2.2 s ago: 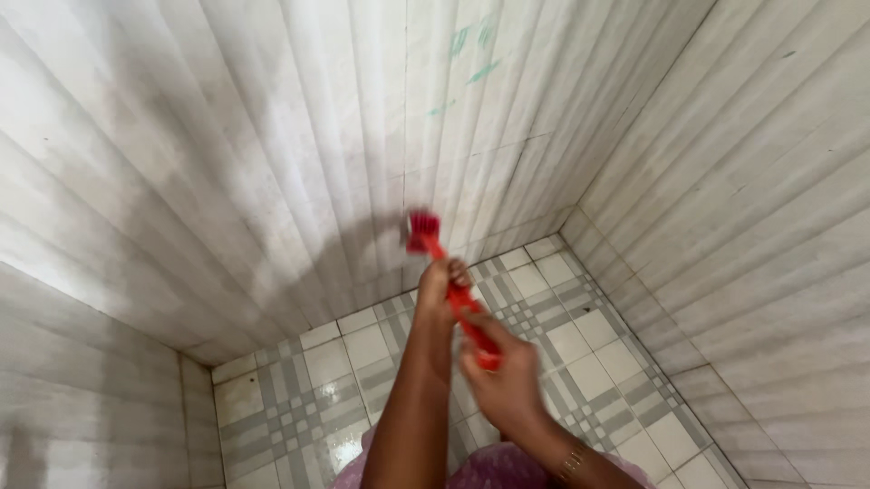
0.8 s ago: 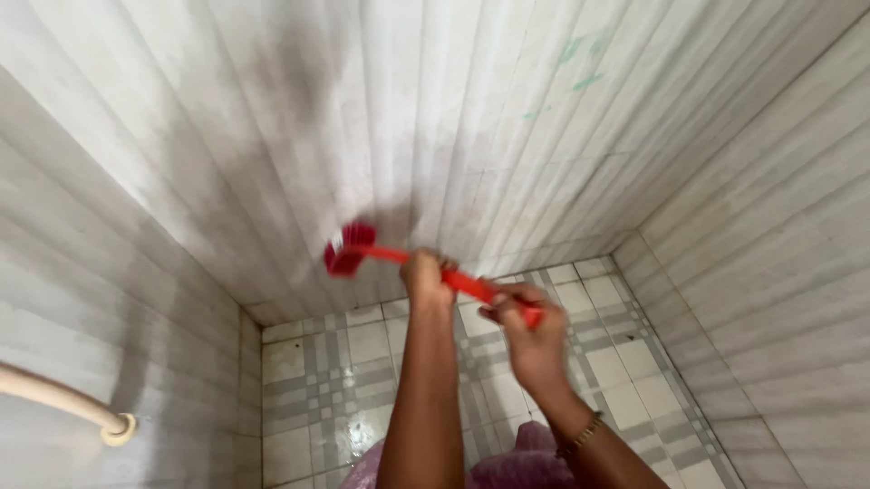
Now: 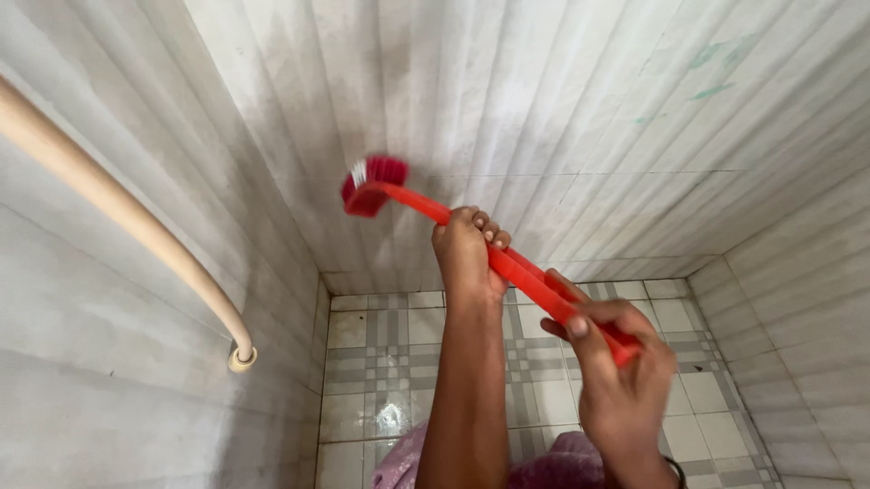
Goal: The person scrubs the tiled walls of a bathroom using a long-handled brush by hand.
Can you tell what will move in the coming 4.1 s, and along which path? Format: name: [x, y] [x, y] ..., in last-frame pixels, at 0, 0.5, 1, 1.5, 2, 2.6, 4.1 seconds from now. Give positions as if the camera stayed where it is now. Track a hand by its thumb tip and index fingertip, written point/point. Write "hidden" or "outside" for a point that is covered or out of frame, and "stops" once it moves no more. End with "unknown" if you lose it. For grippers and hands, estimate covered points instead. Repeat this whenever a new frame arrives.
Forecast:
red long-handled scrub brush: [476, 242] [477, 244] [535, 250] [578, 249] [620, 266] [613, 289] [622, 285]
left hand: [472, 220]/[471, 226] [474, 218]/[474, 226] [526, 226]/[526, 234] [569, 234]/[569, 238] [599, 250]/[589, 260] [613, 269]/[605, 277] [597, 339]/[573, 352]
right hand: [569, 312]/[555, 313] [579, 314]/[577, 314] [618, 321]/[637, 329] [670, 331]/[692, 321] [635, 355]/[639, 358] [585, 344]/[592, 344] [614, 273]/[599, 280]

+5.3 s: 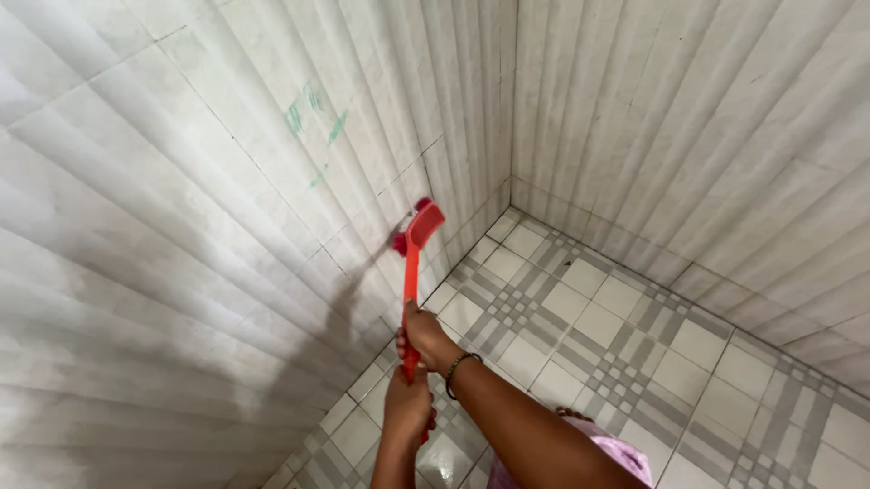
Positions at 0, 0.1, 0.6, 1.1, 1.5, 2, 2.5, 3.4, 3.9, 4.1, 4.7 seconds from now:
red long-handled scrub brush: [411, 304] [411, 301] [387, 240] [407, 292] [416, 299] [410, 302] [401, 302] [390, 239] [392, 226] [415, 287] [429, 249]
left hand: [418, 357]/[426, 371] [418, 357]/[424, 369] [384, 330]/[399, 333] [404, 348]/[405, 352] [414, 355]/[410, 363] [413, 351]/[406, 360] [398, 353]/[393, 358] [393, 344]/[388, 355] [403, 335]/[398, 344] [415, 337]/[409, 348] [423, 330]/[424, 339]
right hand: [410, 295]/[400, 324] [410, 294]/[402, 322] [396, 266]/[376, 289] [408, 292]/[400, 319] [413, 303]/[411, 336] [410, 296]/[407, 330] [400, 300]/[395, 334] [396, 257]/[391, 290] [398, 252]/[396, 281] [414, 280]/[412, 312] [422, 260]/[418, 287]

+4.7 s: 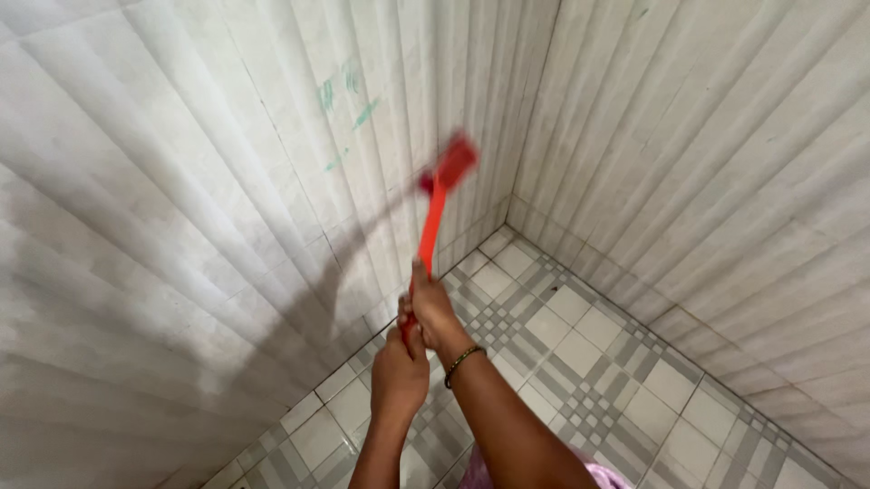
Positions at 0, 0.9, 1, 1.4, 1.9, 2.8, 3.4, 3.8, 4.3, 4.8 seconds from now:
red long-handled scrub brush: [427, 251] [436, 243] [438, 213] [466, 235] [474, 235] [462, 220] [436, 250] [422, 259] [403, 265] [394, 266]
left hand: [414, 331]/[411, 341] [406, 300]/[407, 324] [397, 297]/[402, 319] [398, 306]/[393, 321] [401, 313]/[389, 319] [402, 302]/[388, 317] [369, 302]/[363, 315] [407, 315]/[414, 337] [400, 361]/[388, 353] [388, 373]/[376, 366]
right hand: [418, 261]/[411, 288] [432, 245]/[414, 266] [434, 221]/[418, 243] [461, 241]/[454, 265] [467, 245]/[464, 266] [458, 228]/[452, 256] [437, 261]/[432, 293] [420, 267]/[411, 303] [395, 291]/[379, 315] [378, 287]/[374, 314]

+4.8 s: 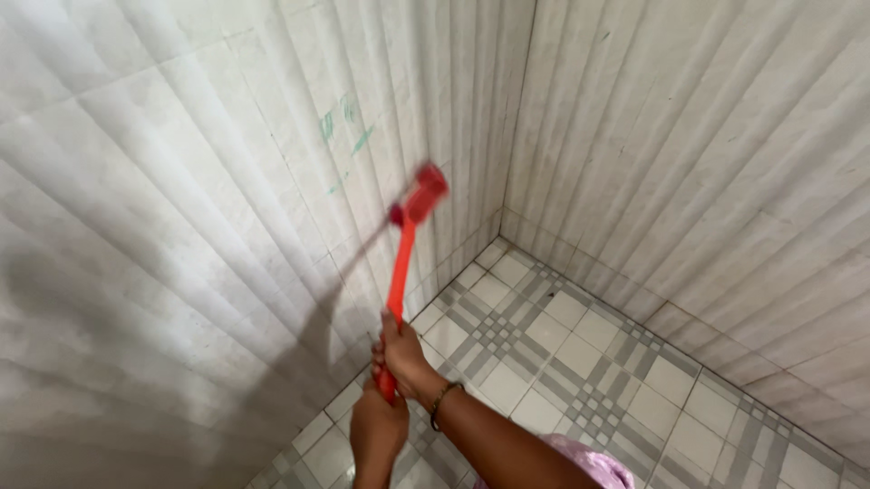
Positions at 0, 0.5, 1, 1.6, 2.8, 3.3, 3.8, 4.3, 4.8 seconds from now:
red long-handled scrub brush: [398, 289] [409, 268] [412, 274] [416, 303] [407, 310] [400, 321] [403, 315] [400, 307] [400, 301]
left hand: [399, 392]/[387, 387] [422, 377]/[403, 363] [420, 384]/[404, 367] [418, 393]/[401, 378] [411, 400]/[395, 387] [402, 409]/[383, 395] [401, 401]/[384, 391] [396, 405]/[377, 383] [398, 403]/[379, 385]
right hand: [385, 310]/[382, 336] [400, 288]/[398, 312] [402, 290]/[399, 318] [405, 314]/[400, 344] [401, 314]/[395, 344] [394, 325]/[387, 357] [393, 320]/[388, 350] [393, 315]/[388, 345] [393, 311]/[388, 344]

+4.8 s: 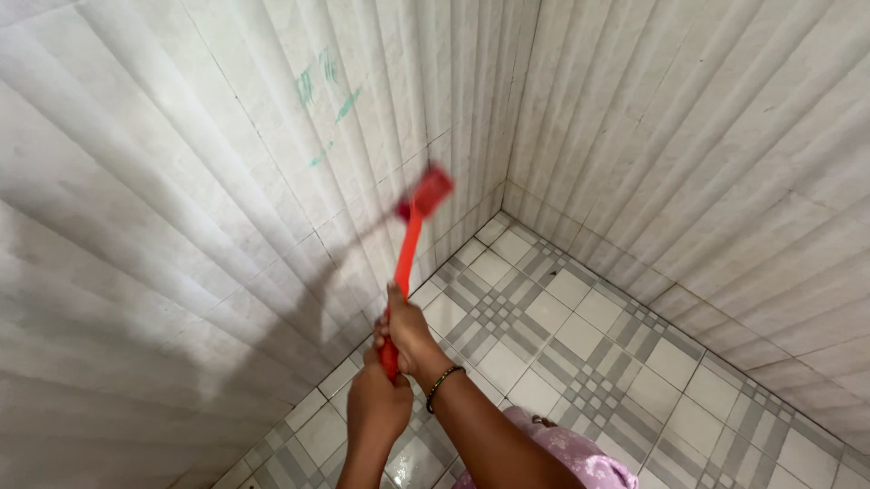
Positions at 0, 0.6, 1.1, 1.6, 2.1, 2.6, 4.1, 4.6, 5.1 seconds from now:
red long-handled scrub brush: [402, 274] [392, 251] [398, 251] [416, 284] [382, 266] [378, 257] [381, 316] [379, 316] [378, 309]
left hand: [398, 380]/[379, 360] [391, 378]/[370, 352] [403, 377]/[382, 355] [429, 390]/[406, 376] [429, 379]/[409, 370] [405, 369]/[387, 362] [388, 370]/[369, 374] [380, 377]/[361, 380] [381, 375]/[359, 380]
right hand: [394, 284]/[389, 318] [384, 268]/[380, 301] [389, 266]/[387, 299] [406, 300]/[406, 332] [387, 301]/[382, 335] [375, 286]/[371, 323] [384, 317]/[375, 348] stops

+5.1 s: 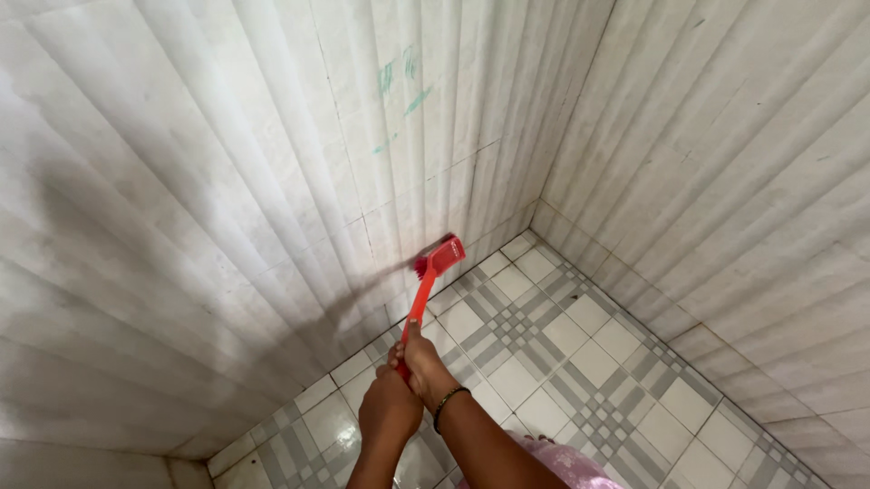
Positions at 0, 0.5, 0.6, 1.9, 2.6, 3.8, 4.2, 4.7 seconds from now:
red long-handled scrub brush: [417, 310] [417, 318] [417, 313] [433, 273] [424, 312] [433, 265] [436, 302] [477, 273]
left hand: [414, 376]/[391, 377] [416, 377]/[394, 377] [416, 374]/[394, 373] [412, 377]/[394, 362] [428, 374]/[404, 375] [427, 368]/[401, 358] [445, 381]/[416, 374] [472, 390]/[452, 369]
right hand: [416, 314]/[403, 343] [416, 314]/[403, 343] [418, 312]/[404, 341] [425, 293]/[411, 325] [421, 315]/[410, 344] [432, 284]/[419, 321] [432, 306]/[422, 332] [431, 349]/[436, 363]

